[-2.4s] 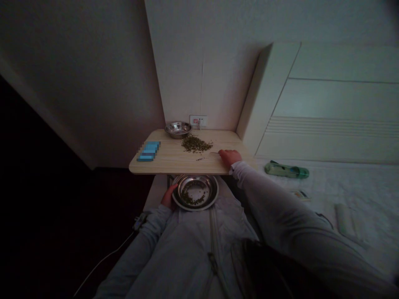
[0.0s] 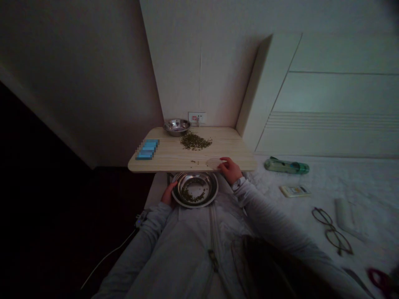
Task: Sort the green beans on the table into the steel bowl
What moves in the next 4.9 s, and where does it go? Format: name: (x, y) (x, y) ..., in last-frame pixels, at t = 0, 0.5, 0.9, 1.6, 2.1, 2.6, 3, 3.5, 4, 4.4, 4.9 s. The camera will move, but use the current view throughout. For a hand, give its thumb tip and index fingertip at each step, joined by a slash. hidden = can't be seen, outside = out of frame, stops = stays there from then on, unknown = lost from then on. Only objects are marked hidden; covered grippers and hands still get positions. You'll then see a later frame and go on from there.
clear plastic scraper: (214, 163) (205, 168) (198, 158) (196, 160) (196, 162) (202, 157) (202, 156) (202, 158) (201, 158) stops
right hand: (221, 165)/(220, 160) (212, 172)/(209, 167) (206, 158)/(203, 154) (204, 160)/(200, 157) (204, 162)/(200, 158) (209, 156)/(207, 152) (210, 156)/(207, 153) (210, 157)/(207, 153) (209, 157)/(206, 155) (208, 159)/(205, 156) (207, 159)/(204, 156)

